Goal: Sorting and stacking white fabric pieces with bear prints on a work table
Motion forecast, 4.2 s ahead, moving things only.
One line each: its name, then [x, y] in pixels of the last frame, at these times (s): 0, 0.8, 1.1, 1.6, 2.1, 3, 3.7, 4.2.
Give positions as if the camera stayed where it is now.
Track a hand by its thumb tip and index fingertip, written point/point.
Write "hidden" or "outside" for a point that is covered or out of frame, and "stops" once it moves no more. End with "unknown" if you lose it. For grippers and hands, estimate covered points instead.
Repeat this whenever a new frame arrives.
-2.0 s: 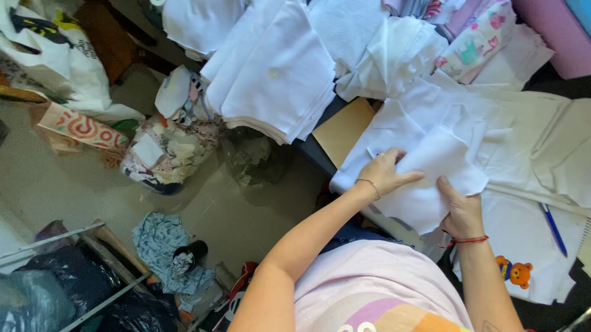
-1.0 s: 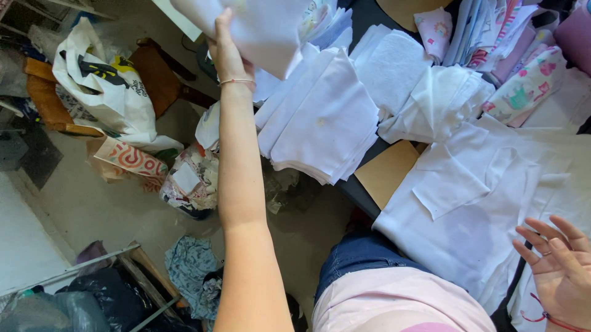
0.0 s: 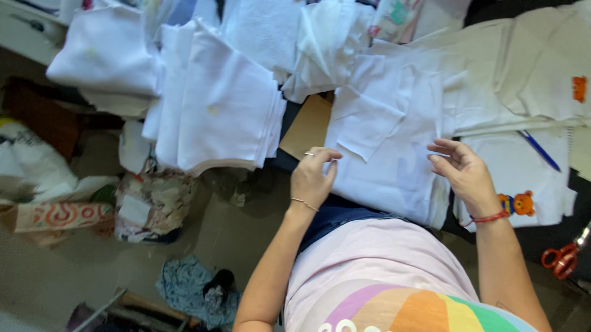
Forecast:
folded stack of white fabric: [226, 101] [220, 87] [311, 125] [318, 126] [269, 165] [260, 166] hidden hidden
thick folded stack of white fabric: [175, 97] [175, 97] [175, 97] [225, 86] [308, 128] [304, 128] [251, 75] [239, 104]
stack of white garment panels: hidden [94, 139] [94, 139] [94, 139] [94, 139] [179, 101] [148, 130] [435, 164]
left hand: [334, 163]/[339, 158] [238, 129]/[211, 123] [245, 134]/[231, 132] [246, 141]/[228, 126] [205, 119]/[195, 112] [205, 107]/[185, 104] [162, 196]/[152, 150] [375, 182]/[390, 158]
right hand: [433, 159]/[435, 143] [330, 147]/[317, 126] [314, 138]/[310, 130] [318, 138]/[316, 129] [335, 145]/[325, 135] [314, 136]/[318, 129] [266, 116]/[267, 117] [428, 160]/[418, 155]

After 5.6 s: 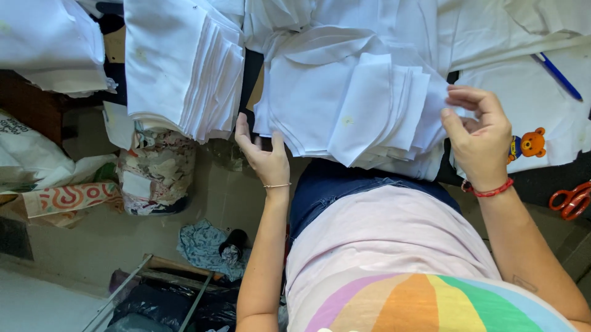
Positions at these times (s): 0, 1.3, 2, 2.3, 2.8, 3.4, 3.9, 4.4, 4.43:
bunch of small curved white pieces: [379, 111] [356, 97] [358, 105] [354, 104] [354, 104] [340, 103] [389, 107] [526, 8] [514, 4]
left hand: [274, 135]/[242, 116] [373, 145]/[373, 112] [322, 123]/[328, 101] [355, 94]/[355, 64] [350, 100]/[327, 68] [324, 110]/[296, 101] [385, 156]/[381, 143] [335, 151]/[328, 134] [339, 152]/[333, 136]
right hand: [446, 108]/[453, 95] [388, 117]/[404, 111] [397, 116]/[434, 67] [362, 109]/[369, 71] [358, 109]/[365, 69] [359, 109]/[371, 68] [396, 127]/[391, 99] outside outside

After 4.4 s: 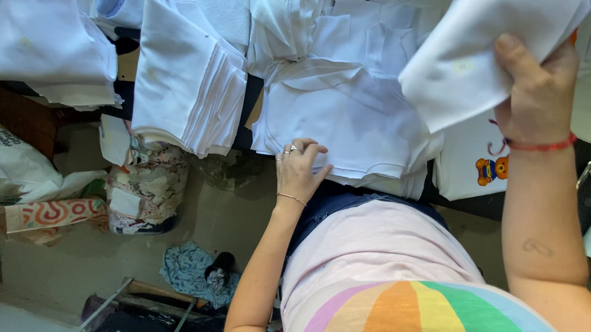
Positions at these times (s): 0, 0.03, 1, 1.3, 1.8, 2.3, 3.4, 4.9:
bunch of small curved white pieces: [485, 51] [476, 48] [416, 38] stops
bunch of white bodice pieces: [337, 120] [337, 120] [339, 116] [386, 117] [493, 121] [411, 110] outside outside
white piece with bear print: [476, 155] [476, 155] [476, 155] [476, 155] [476, 155] [476, 155] [476, 155] [470, 133]
left hand: [329, 168]/[322, 152] [332, 169]/[327, 153] [369, 162]/[370, 154] [283, 146]/[282, 145] [290, 141]/[262, 125] [277, 133]/[267, 125] outside [410, 140]/[410, 139]
right hand: [500, 39]/[517, 19] [500, 26]/[512, 6] [372, 154]/[381, 147] [436, 142]/[433, 130] [516, 127]/[514, 83] [504, 148]/[493, 107] outside [491, 165]/[494, 151]

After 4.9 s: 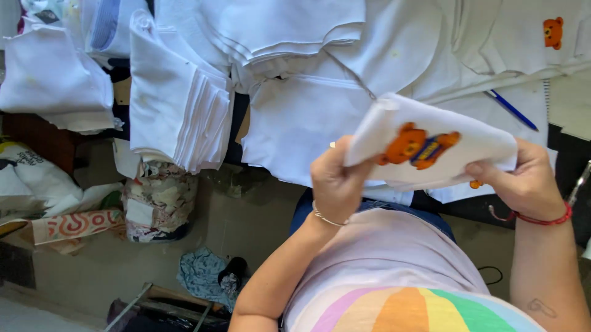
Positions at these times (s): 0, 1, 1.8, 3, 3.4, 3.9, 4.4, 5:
bunch of small curved white pieces: [397, 51] [397, 51] [397, 51] [397, 51] [397, 51] [396, 20] [397, 21] [396, 48]
white piece with bear print: [429, 146] [330, 134] [330, 134] hidden hidden hidden hidden hidden
single white bodice piece: hidden [276, 4] [288, 4] [325, 136] [329, 132] stops
single small curved white piece: hidden hidden hidden hidden hidden [402, 20] [406, 20] [387, 19]
left hand: [373, 154]/[372, 154] [302, 27]/[308, 31] outside [310, 158]/[287, 141] [263, 149]/[259, 136] [421, 67]/[408, 55] [410, 59]/[405, 59] [353, 8]/[359, 14]
right hand: [469, 170]/[472, 157] [406, 124]/[411, 101] [365, 126]/[363, 120] [380, 150]/[376, 98] [416, 91]/[421, 75] [426, 57]/[428, 47] [423, 52]/[428, 47] [427, 58]/[432, 56]

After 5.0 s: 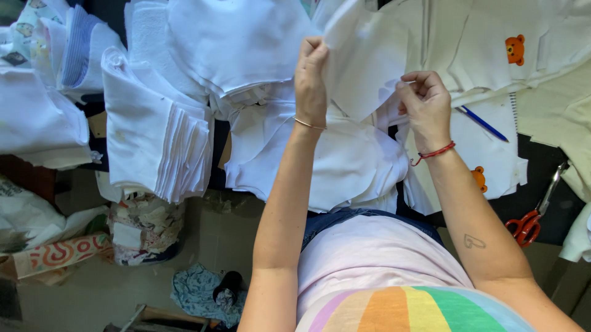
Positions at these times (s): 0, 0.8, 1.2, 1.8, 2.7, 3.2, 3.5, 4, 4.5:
single small curved white piece: [356, 55] [308, 167] [314, 168] [314, 168] [318, 156] [316, 153] [314, 155] [309, 158] [312, 153]
left hand: [323, 46]/[329, 51] [321, 199]/[316, 178] [328, 189]/[299, 150] [272, 181]/[269, 172] [308, 211]/[293, 206] [224, 184]/[221, 184] [267, 164]/[255, 148] [268, 159]/[237, 128] [233, 187]/[223, 190]
right hand: [399, 83]/[404, 81] [321, 151]/[320, 145] [327, 175]/[328, 169] [349, 180]/[353, 176] [307, 184]/[318, 136] [311, 183]/[317, 140] [310, 183]/[312, 140] [304, 186]/[308, 143] [308, 182]/[310, 142]

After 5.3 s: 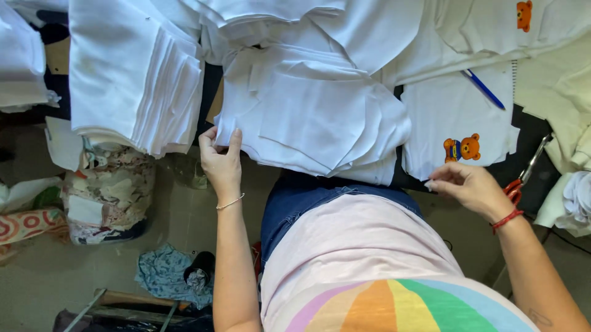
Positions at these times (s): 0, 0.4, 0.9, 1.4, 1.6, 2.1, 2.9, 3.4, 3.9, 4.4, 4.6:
folded set of white garment pieces: [249, 124] [248, 115] [269, 100] [339, 121] [338, 120] [432, 120] outside outside hidden hidden hidden
small white fabric scrap: hidden hidden hidden hidden hidden hidden hidden [572, 7] [450, 90] [406, 105] [395, 100]
left hand: [237, 132]/[220, 131] [241, 129]/[226, 129] [274, 136]/[266, 141] [345, 172]/[332, 157] [326, 130]/[307, 115] [445, 177]/[468, 155] [401, 140]/[408, 122] [384, 155]/[395, 137] [445, 109]/[467, 34] [409, 141]/[423, 72] [407, 136]/[418, 78]
right hand: [430, 186]/[429, 182] [430, 191]/[454, 184] [331, 115]/[317, 112] [375, 122]/[398, 71] [375, 129]/[394, 82] [516, 111]/[507, 98] [536, 43]/[572, 1] [540, 34]/[537, 28] [471, 73]/[465, 70] [427, 106]/[418, 101] [415, 126]/[413, 118]

